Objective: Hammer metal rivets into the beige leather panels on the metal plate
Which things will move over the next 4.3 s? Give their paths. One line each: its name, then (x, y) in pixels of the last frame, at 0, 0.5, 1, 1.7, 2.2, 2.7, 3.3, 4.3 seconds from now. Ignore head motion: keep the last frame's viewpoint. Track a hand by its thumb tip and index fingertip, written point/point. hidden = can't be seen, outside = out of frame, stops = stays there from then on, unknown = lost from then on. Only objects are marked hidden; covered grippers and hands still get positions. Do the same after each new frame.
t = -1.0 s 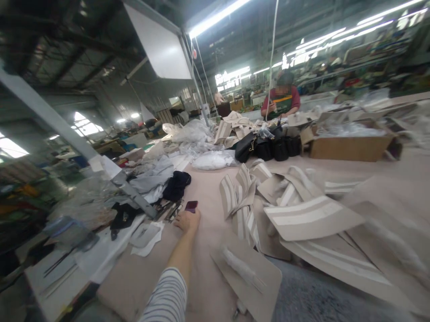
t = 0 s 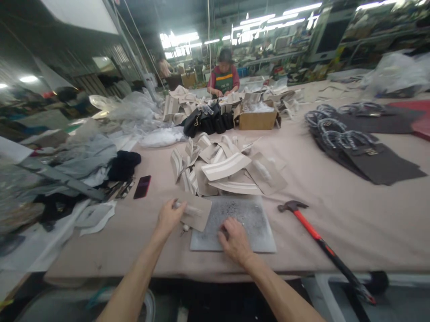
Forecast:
red-handled claw hammer: (317, 238) (317, 238) (317, 238) (317, 238) (317, 238) (317, 238) (310, 236) (308, 226)
small metal rivet punch: (185, 227) (185, 227) (185, 227) (201, 221) (215, 215) (247, 217) (248, 216) (254, 224)
beige leather panel with handle: (193, 212) (224, 240) (254, 240) (256, 253) (256, 256) (260, 256) stops
left hand: (183, 203)/(177, 199) (220, 231)/(211, 216) (259, 256)/(258, 236) (185, 224)/(186, 220) (222, 221)/(217, 213) (256, 221)/(249, 214) (256, 220)/(250, 213) (257, 229)/(258, 229)
right hand: (222, 232)/(221, 232) (269, 264)/(266, 259) (266, 252)/(262, 236) (256, 252)/(255, 238) (258, 253)/(257, 240) (272, 245)/(267, 236) (315, 239)/(316, 241) (310, 236)/(317, 247)

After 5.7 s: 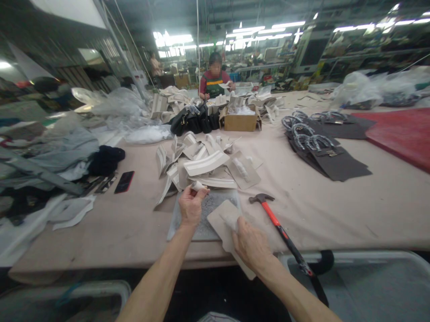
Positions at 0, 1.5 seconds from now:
small metal rivet punch: (198, 187) (228, 214)
beige leather panel with handle: (232, 233) (233, 246)
left hand: (208, 190)/(204, 188) (231, 218)/(232, 215)
right hand: (238, 233)/(237, 230) (264, 224)/(266, 225)

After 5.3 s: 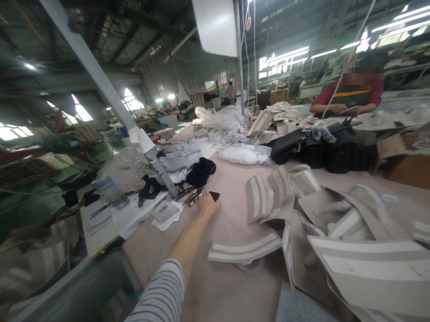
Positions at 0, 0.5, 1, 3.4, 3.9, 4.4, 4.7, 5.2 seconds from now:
red-cased smartphone: (213, 197) (207, 205) stops
left hand: (218, 200)/(207, 192) (184, 223)/(183, 218) outside outside outside outside outside outside

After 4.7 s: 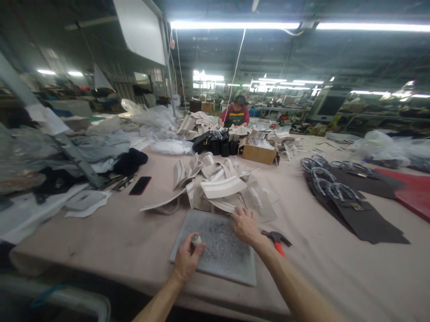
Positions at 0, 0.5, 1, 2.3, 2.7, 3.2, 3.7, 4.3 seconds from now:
red-handled claw hammer: (280, 250) (280, 250) (280, 250) (280, 250) (280, 250) (287, 275) (295, 261) (282, 282)
small metal rivet punch: (196, 241) (194, 242) (194, 241) (224, 240) (226, 242) (230, 248) stops
beige leather panel with handle: (227, 205) (227, 233) (234, 232) (232, 280) (232, 285) (232, 290) stops
left hand: (202, 244)/(200, 237) (202, 244)/(198, 237) (201, 244)/(198, 237) (237, 243)/(232, 237) (236, 247)/(234, 244) (236, 253)/(237, 249) (236, 256)/(238, 252) (236, 256)/(237, 255)
right hand: (235, 224)/(231, 219) (252, 228)/(244, 223) (245, 246)/(241, 252) (232, 285)/(232, 267) (244, 282)/(246, 267) (287, 290)/(286, 283) (284, 263)/(286, 276) (284, 288)/(287, 302)

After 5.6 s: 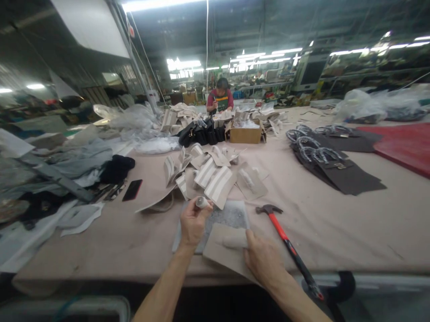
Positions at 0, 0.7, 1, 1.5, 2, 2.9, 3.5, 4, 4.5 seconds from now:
red-handled claw hammer: (286, 240) (286, 240) (286, 240) (286, 243) (281, 246) (269, 245) (283, 241) stops
small metal rivet punch: (201, 203) (226, 220) (227, 221) (228, 222) (233, 222) (233, 227) (232, 227) (211, 222) hidden
beige leather panel with handle: (232, 248) (238, 262) (235, 261) (236, 263) (236, 263) (236, 263) (236, 263) hidden hidden
left hand: (211, 208)/(207, 203) (234, 224)/(231, 218) (235, 225)/(231, 221) (235, 224)/(232, 222) (235, 228)/(235, 228) (235, 233)/(238, 231) (236, 234)/(237, 230) (217, 224)/(215, 222) unknown
right hand: (250, 248)/(247, 244) (239, 258)/(243, 247) (231, 260)/(237, 247) (283, 247)/(288, 245) (273, 240)/(273, 240) (267, 245)/(273, 256) (247, 249)/(249, 238) unknown

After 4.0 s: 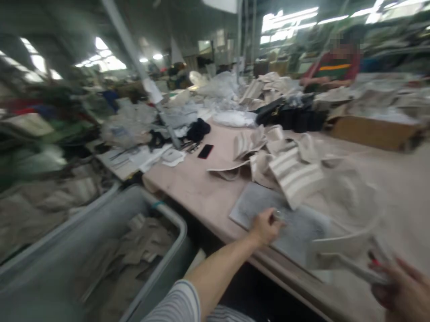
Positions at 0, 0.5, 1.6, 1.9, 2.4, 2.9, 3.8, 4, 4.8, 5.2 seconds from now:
red-handled claw hammer: (401, 307) (401, 307) (401, 307) (401, 307) (401, 307) (390, 307) (400, 291) outside (404, 313) (404, 313)
small metal rivet punch: (276, 216) hidden (273, 216) (276, 213) (297, 223) (300, 225) (303, 234) (305, 231) (306, 234) (296, 213)
beige leather panel with handle: (349, 197) (349, 197) (324, 272) (292, 270) (294, 269) (292, 269) (292, 269) (292, 269) (292, 269) (285, 271)

